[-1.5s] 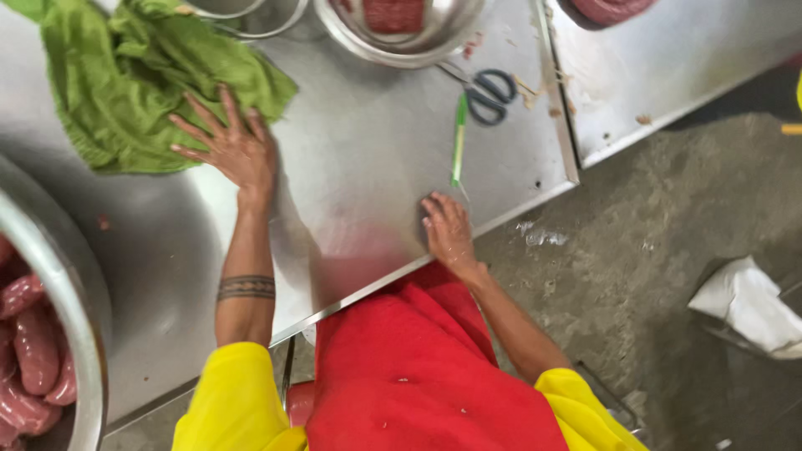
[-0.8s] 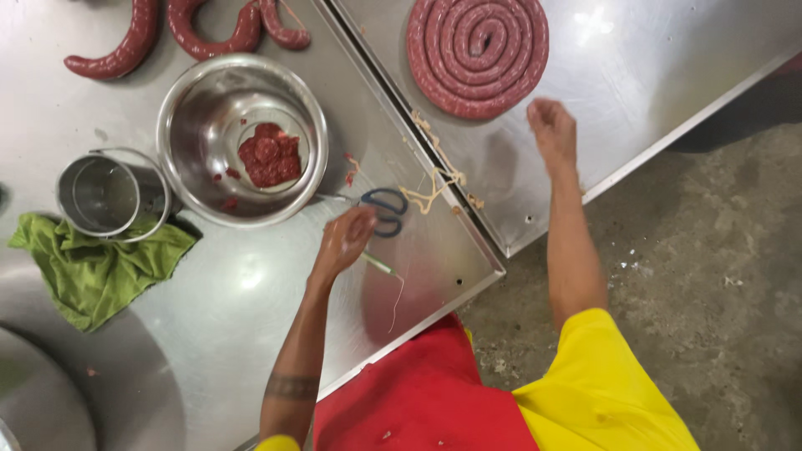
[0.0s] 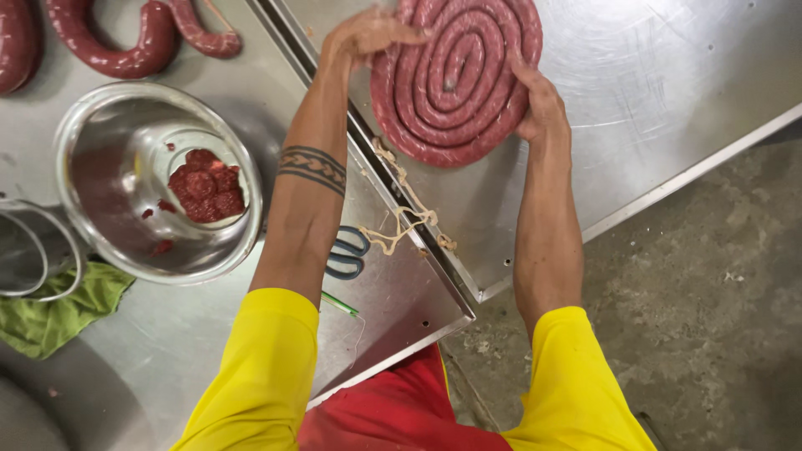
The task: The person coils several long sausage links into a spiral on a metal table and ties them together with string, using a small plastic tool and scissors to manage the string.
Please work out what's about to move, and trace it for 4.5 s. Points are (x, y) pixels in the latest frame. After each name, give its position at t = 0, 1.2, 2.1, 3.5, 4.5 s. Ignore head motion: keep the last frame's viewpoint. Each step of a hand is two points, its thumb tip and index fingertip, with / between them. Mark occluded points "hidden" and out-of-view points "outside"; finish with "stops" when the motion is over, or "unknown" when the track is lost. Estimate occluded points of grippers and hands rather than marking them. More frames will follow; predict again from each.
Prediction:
coiled sausage: (456, 73) (204, 383) (242, 351) (239, 302) (264, 294)
left hand: (426, 37)/(418, 5) (184, 421)/(177, 400) (202, 384)/(193, 367) (229, 374)/(231, 367) (250, 377)/(258, 370)
right hand: (518, 55)/(501, 47) (257, 384)/(238, 369) (237, 368)/(239, 356) (229, 356)/(234, 359) (296, 374)/(291, 362)

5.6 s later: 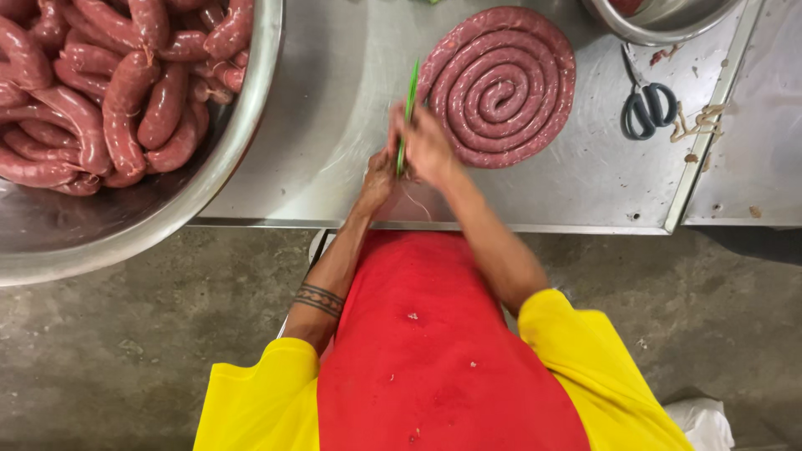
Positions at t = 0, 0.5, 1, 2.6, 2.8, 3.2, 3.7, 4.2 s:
green plastic needle with string: (407, 119) (531, 58) (381, 163) (493, 139) (717, 142) (408, 137) (676, 166) (346, 194)
left hand: (406, 155)/(407, 145) (415, 160)/(418, 166) (392, 155)/(401, 159) (375, 137)/(380, 146) (377, 135)/(376, 140) (370, 156)/(368, 156) (360, 140)/(366, 145) (363, 151)/(358, 154)
right hand: (397, 119)/(393, 117) (538, 47)/(525, 52) (391, 156)/(386, 170) (525, 126)/(495, 118) (791, 153)/(759, 154) (435, 149)/(422, 126) (632, 155)/(630, 146) (371, 182)/(360, 161)

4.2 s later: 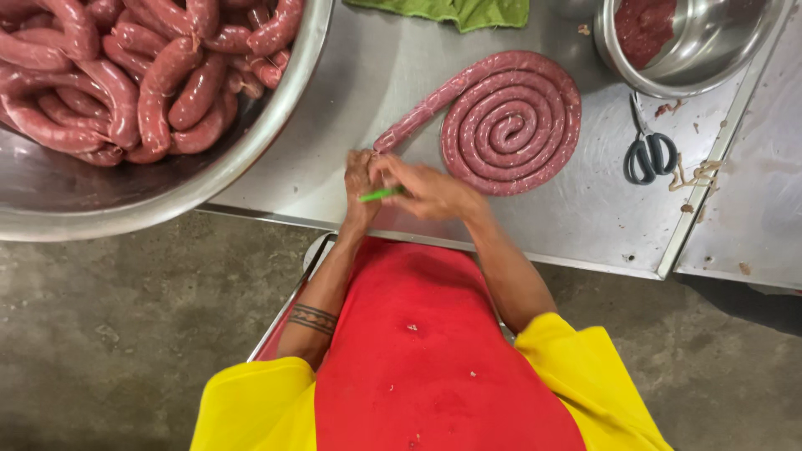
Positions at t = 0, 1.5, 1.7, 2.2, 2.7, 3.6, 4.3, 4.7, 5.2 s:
coiled sausage: (506, 123) (493, 117) (481, 123) (483, 113) (466, 83) (497, 128) (479, 134) (488, 133) (481, 139)
green plastic needle with string: (386, 194) (638, 171) (452, 233) (558, 201) (600, 101) (417, 88) (447, 161) (461, 127) (655, 228)
left hand: (380, 160)/(374, 163) (374, 171)/(370, 185) (398, 179)/(392, 187) (363, 186)/(357, 188) (501, 172)/(501, 164) (392, 163)/(419, 179) (390, 164)/(392, 156) (399, 155)/(402, 150) (428, 153)/(441, 169)
right hand: (390, 190)/(381, 169) (604, 162)/(599, 159) (578, 182)/(572, 184) (565, 191)/(577, 182) (598, 90)/(595, 78) (434, 60)/(421, 60) (449, 173)/(453, 154) (458, 140)/(460, 129) (629, 230)/(632, 227)

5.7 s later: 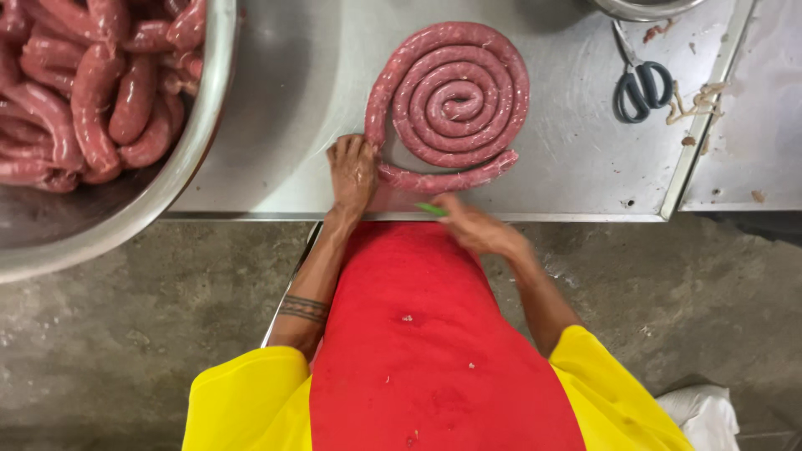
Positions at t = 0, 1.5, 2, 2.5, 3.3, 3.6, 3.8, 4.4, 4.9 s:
coiled sausage: (451, 103) (459, 116) (452, 107) (449, 118) (434, 113) (401, 91) (380, 93) (391, 88) (396, 99)
green plastic needle with string: (436, 210) (565, 112) (361, 160) (435, 130) (544, 131) (435, 44) (501, 61) (509, 19) (505, 225)
left hand: (378, 152)/(381, 156) (370, 151)/(373, 147) (349, 153)/(353, 150) (354, 154)/(360, 154) (372, 160)/(379, 160) (391, 174)/(400, 175) (422, 172)/(420, 173) (436, 175)/(438, 171) (470, 148)/(477, 150)
right hand: (436, 220)/(431, 205) (549, 116)/(539, 113) (380, 158)/(364, 141) (435, 143)/(432, 129) (539, 104)/(531, 110) (436, 55)/(435, 32) (499, 59)/(485, 63) (513, 47)/(527, 29) (507, 202)/(505, 195)

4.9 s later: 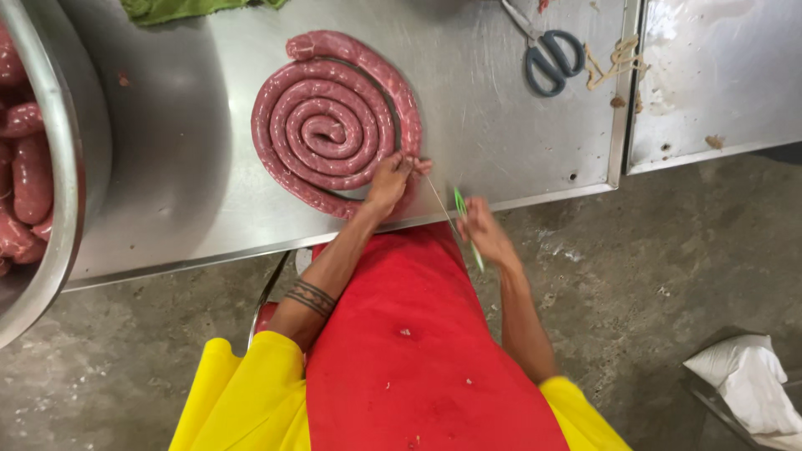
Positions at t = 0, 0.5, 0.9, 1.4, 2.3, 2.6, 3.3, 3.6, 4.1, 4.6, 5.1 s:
coiled sausage: (331, 128) (343, 114) (344, 118) (342, 119) (356, 135) (360, 133) (359, 132) (359, 126) (364, 123) (361, 117) (399, 105)
green plastic needle with string: (469, 228) (458, 127) (540, 189) (495, 139) (490, 147) (503, 166) (513, 169) (482, 151) (693, 110) (463, 114) (351, 209)
left hand: (417, 159)/(425, 159) (417, 147)/(422, 147) (415, 172)/(421, 180) (425, 154)/(429, 149) (436, 156)/(437, 155) (452, 167)/(456, 166) (443, 156)/(446, 158) (442, 158)/(447, 145) (418, 189)/(422, 186) (320, 141)/(323, 160) (331, 160)/(351, 174)
right hand: (465, 205)/(464, 198) (478, 126)/(462, 122) (542, 170)/(538, 166) (470, 143)/(465, 133) (474, 157)/(466, 138) (497, 171)/(488, 166) (505, 176)/(509, 161) (466, 155)/(462, 135) (730, 88)/(712, 96) (442, 126)/(464, 109) (346, 200)/(337, 200)

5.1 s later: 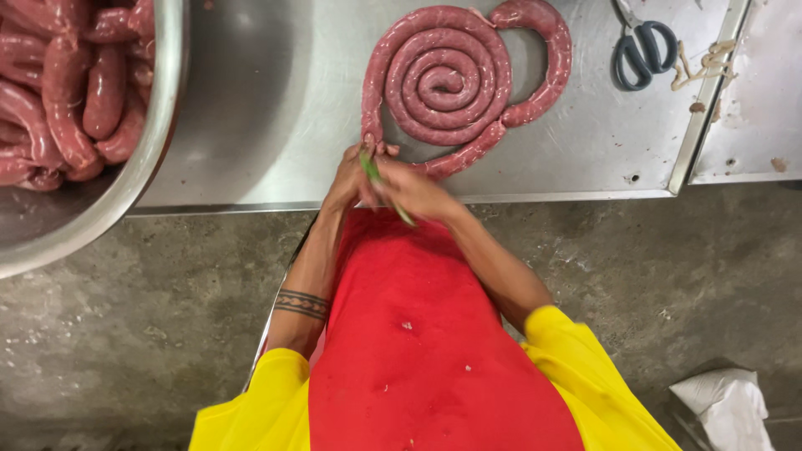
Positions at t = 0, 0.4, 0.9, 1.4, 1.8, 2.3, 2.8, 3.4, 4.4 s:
coiled sausage: (449, 85) (442, 107) (456, 129) (454, 138) (446, 136) (459, 141) (477, 142) (456, 172) (447, 162)
green plastic needle with string: (385, 188) (487, 76) (474, 222) (445, 213) (471, 185) (370, 168) (693, 166) (378, 185) (415, 153)
left hand: (369, 134)/(386, 152) (381, 156)/(397, 166) (374, 171)/(379, 172) (365, 165)/(377, 161) (354, 160)/(367, 164) (360, 169)/(364, 165) (385, 163)/(386, 161) (379, 196)/(376, 189) (344, 190)/(349, 185)
right hand: (382, 178)/(372, 176) (479, 59)/(468, 55) (478, 224)/(477, 213) (460, 220)/(455, 217) (467, 196)/(463, 186) (371, 197)/(363, 157) (661, 157)/(642, 172) (387, 190)/(379, 166) (417, 171)/(404, 152)

